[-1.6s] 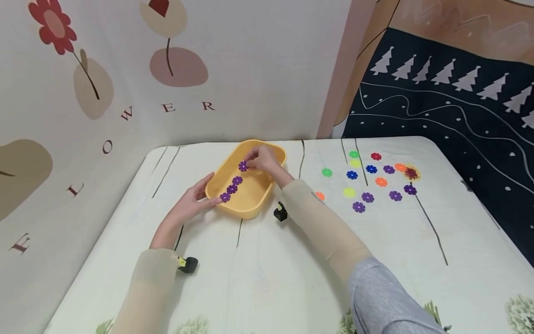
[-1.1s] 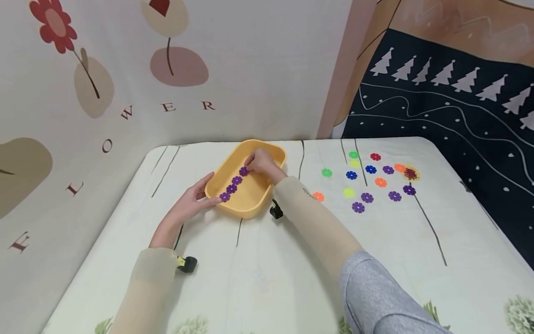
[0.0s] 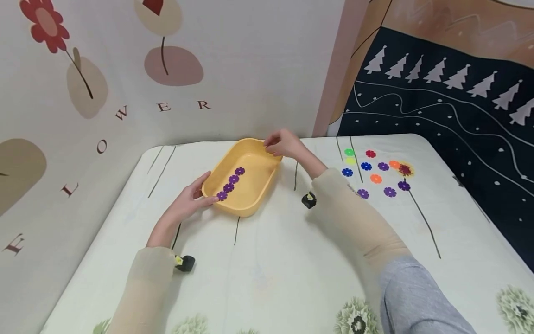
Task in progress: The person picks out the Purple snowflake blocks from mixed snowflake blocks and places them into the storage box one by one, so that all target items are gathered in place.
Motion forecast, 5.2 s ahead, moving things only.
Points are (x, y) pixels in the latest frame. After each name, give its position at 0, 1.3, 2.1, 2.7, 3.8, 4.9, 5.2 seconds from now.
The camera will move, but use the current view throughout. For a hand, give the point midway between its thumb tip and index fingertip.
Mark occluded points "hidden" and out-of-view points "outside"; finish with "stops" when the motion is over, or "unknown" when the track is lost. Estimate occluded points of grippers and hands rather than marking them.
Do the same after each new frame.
purple snowflake block: (363, 194) (363, 194) (364, 194) (367, 183) (326, 157) (254, 145) (246, 150)
right hand: (258, 148) (357, 185) (359, 194) (365, 180) (324, 153) (251, 143) (243, 147)

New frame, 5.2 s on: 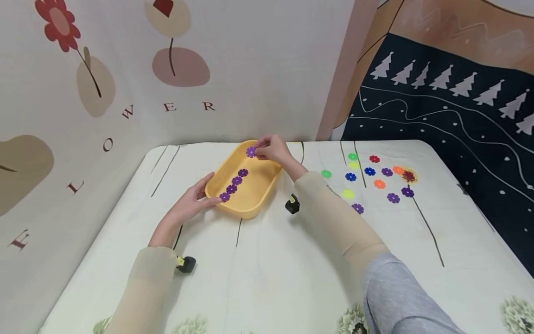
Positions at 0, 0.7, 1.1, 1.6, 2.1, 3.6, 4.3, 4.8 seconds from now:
purple snowflake block: (251, 152) (252, 162) (250, 165) stops
purple snowflake block: (358, 208) (358, 208) (358, 208) (358, 208) hidden (358, 208) (351, 202) (306, 177)
right hand: (248, 149) (247, 160) (247, 163) (249, 151) (271, 144) (354, 205) (346, 197) (301, 172)

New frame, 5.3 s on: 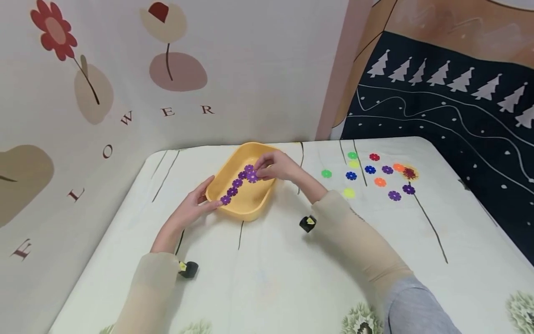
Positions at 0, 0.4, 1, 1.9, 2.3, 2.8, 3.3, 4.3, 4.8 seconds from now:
purple snowflake block: (253, 176) (232, 192) (234, 205) stops
purple snowflake block: (387, 170) (387, 170) (387, 170) (387, 170) (387, 170) (387, 170) (388, 169) (366, 152) (327, 145)
right hand: (249, 172) (227, 188) (227, 200) (273, 148) (332, 137) (383, 152) (384, 168) (363, 147) (324, 139)

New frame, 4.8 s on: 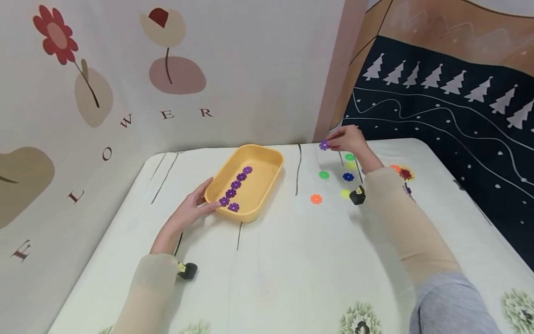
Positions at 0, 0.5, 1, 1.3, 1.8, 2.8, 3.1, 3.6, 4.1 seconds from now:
purple snowflake block: (324, 146) (286, 145) (253, 163) (240, 179) (240, 196) stops
right hand: (321, 140) (282, 140) (248, 160) (234, 174) (232, 190) (242, 172) (254, 156) (295, 131) (349, 128)

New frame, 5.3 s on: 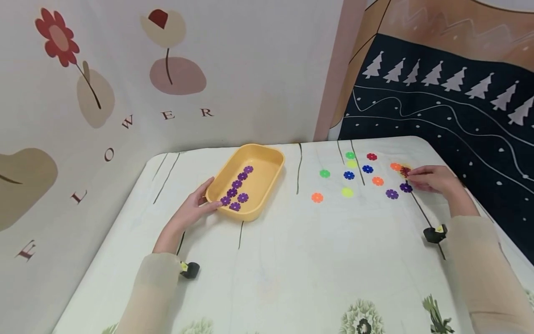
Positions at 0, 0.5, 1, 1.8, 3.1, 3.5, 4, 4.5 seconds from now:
purple snowflake block: (406, 187) (405, 182) (405, 178) (362, 139) (256, 166) (248, 180) (250, 188) (250, 188)

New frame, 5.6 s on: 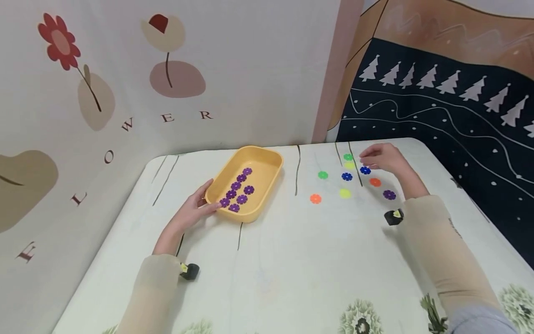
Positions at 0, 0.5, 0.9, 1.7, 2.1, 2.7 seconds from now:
purple snowflake block: (390, 195) (390, 195) (389, 194) (382, 185) (364, 172) hidden
right hand: (355, 158) (383, 183) (385, 193) (378, 182) (360, 169) unknown

